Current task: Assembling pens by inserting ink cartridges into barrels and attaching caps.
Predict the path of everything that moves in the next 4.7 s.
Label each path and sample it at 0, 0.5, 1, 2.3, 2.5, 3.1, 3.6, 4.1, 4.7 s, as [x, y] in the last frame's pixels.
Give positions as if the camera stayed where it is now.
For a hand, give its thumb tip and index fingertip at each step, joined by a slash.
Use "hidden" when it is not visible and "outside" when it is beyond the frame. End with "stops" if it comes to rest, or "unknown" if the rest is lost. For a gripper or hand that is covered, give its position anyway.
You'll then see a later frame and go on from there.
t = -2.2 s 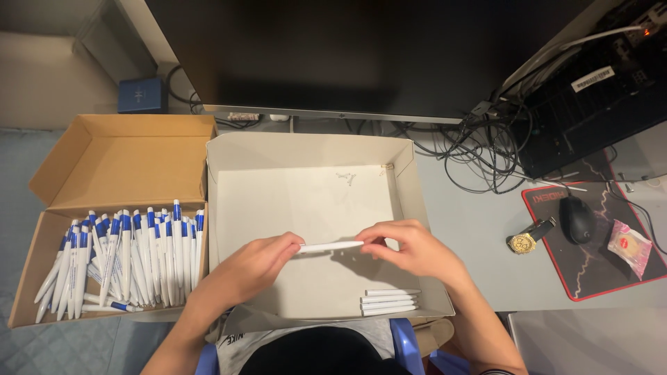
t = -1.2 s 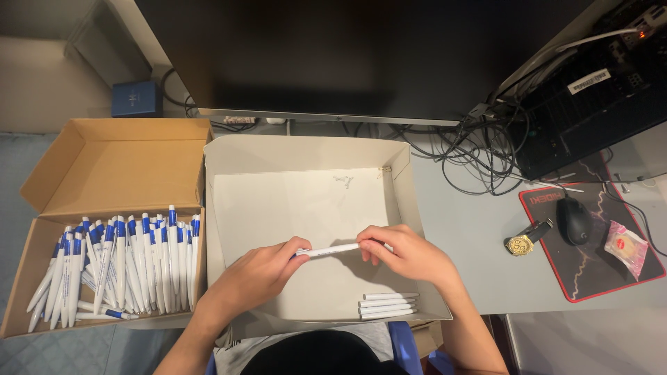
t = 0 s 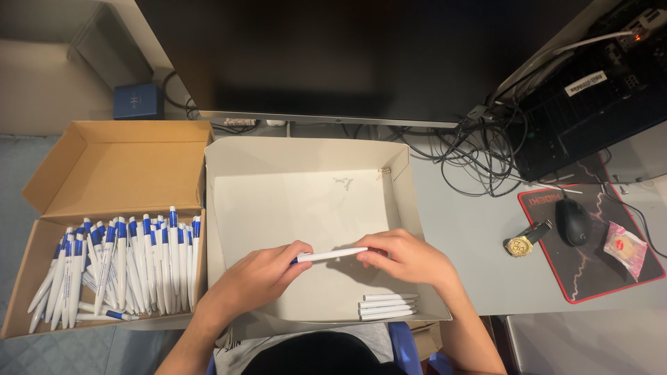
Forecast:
right hand: [359, 257]/[357, 261] [360, 257]/[356, 259] [361, 255]/[366, 268] [359, 259]/[368, 274] [360, 257]/[363, 270] [359, 260]/[356, 266] [360, 257]/[365, 272] [357, 263]/[360, 268] [358, 261]/[367, 275]

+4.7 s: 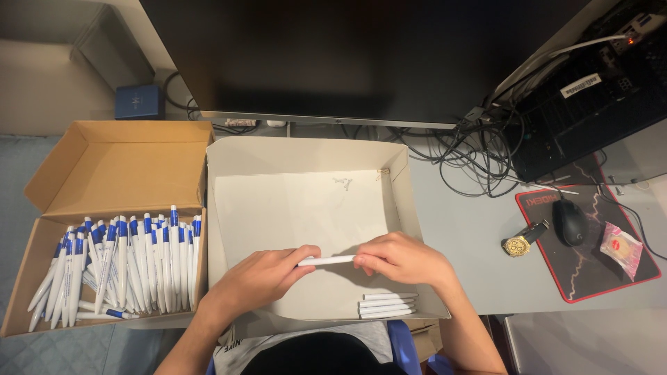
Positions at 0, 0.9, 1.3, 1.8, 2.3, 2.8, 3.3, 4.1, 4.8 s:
white pen with blue cap: [326, 260] [325, 263] [325, 260] [325, 263] [324, 264] [211, 249] [94, 243] [115, 252] [128, 240]
white pen barrel: [390, 296] [390, 296] [390, 296] [390, 296] [390, 296] [390, 296] [388, 299] [379, 285] [378, 284]
white pen barrel: [386, 303] [386, 303] [386, 303] [386, 303] [386, 303] [386, 303] [386, 303] [375, 293] [374, 289]
left hand: [310, 270]/[314, 262] [311, 272]/[313, 263] [309, 264]/[312, 264] [313, 275]/[315, 263] [312, 270]/[312, 267] [208, 260]/[197, 243] [84, 217]/[71, 196] [115, 203]/[96, 195] [267, 320]/[261, 314]
right hand: [357, 259]/[366, 274] [357, 261]/[368, 277] [355, 268]/[353, 267] [356, 264]/[366, 274] [356, 263]/[370, 277] [358, 301]/[371, 288] [379, 307]/[388, 298] [370, 295]/[380, 279] [377, 295]/[376, 282]

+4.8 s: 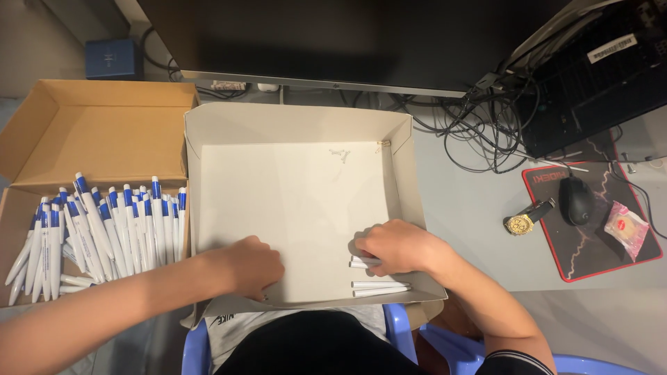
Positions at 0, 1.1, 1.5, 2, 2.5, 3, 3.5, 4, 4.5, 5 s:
white pen barrel: [375, 260] [371, 255] [373, 254] [372, 246] [368, 218] [390, 210] [389, 211] [386, 213] [381, 206] [367, 214]
white pen barrel: [371, 266] [365, 258] [367, 257] [369, 252] [371, 225] [393, 212] [401, 214] [399, 217] [389, 217] [383, 220]
thin ink cartridge: hidden [307, 160] [329, 151] [331, 145] [325, 137] [326, 201] [337, 196] [343, 204] stops
small metal spring: hidden hidden hidden hidden [335, 141] [357, 205] [357, 202] [354, 206] stops
left hand: [261, 294]/[254, 288] [311, 171]/[307, 166] [325, 157]/[323, 150] [326, 147]/[323, 141] [333, 148]/[325, 140] [331, 211]/[336, 199] [333, 201]/[334, 202] [336, 208]/[339, 206] [340, 204]/[332, 206] [337, 203]/[331, 205]
right hand: [374, 272]/[373, 258] [370, 263]/[366, 254] [372, 262]/[366, 254] [373, 255]/[365, 249] [371, 233]/[360, 221] [367, 211]/[359, 209] [369, 209]/[362, 210] [367, 210]/[359, 212] [371, 213]/[364, 208] [367, 213]/[350, 211]

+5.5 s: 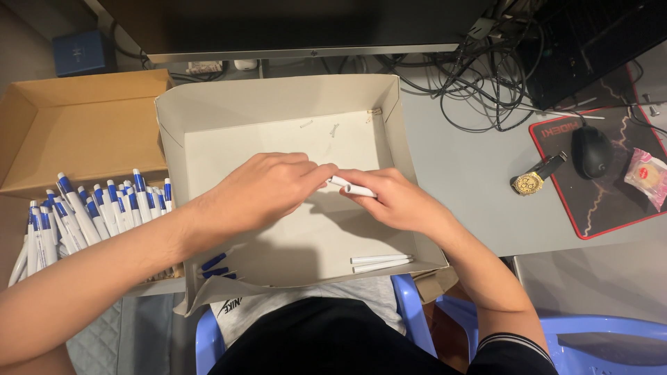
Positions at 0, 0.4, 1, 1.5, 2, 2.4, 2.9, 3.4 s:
white pen barrel: [346, 184] [334, 188] [274, 170] [289, 189] [291, 186] [292, 191] [297, 174] [295, 176]
white pen barrel: [363, 192] [360, 196] [357, 210] [372, 218] stops
left hand: [319, 182]/[310, 188] [315, 189]/[311, 189] [272, 179]/[270, 183] [289, 185]/[284, 190] [280, 175]/[285, 189] [286, 181]/[290, 190] [292, 182]/[290, 168] [293, 184]/[289, 171]
right hand: [350, 190]/[328, 179] [343, 197]/[326, 184] [359, 216]/[364, 214] [368, 217]/[382, 211] [375, 118]/[374, 121] [372, 118]/[371, 121] [310, 164]/[306, 166] [303, 169]/[298, 172]

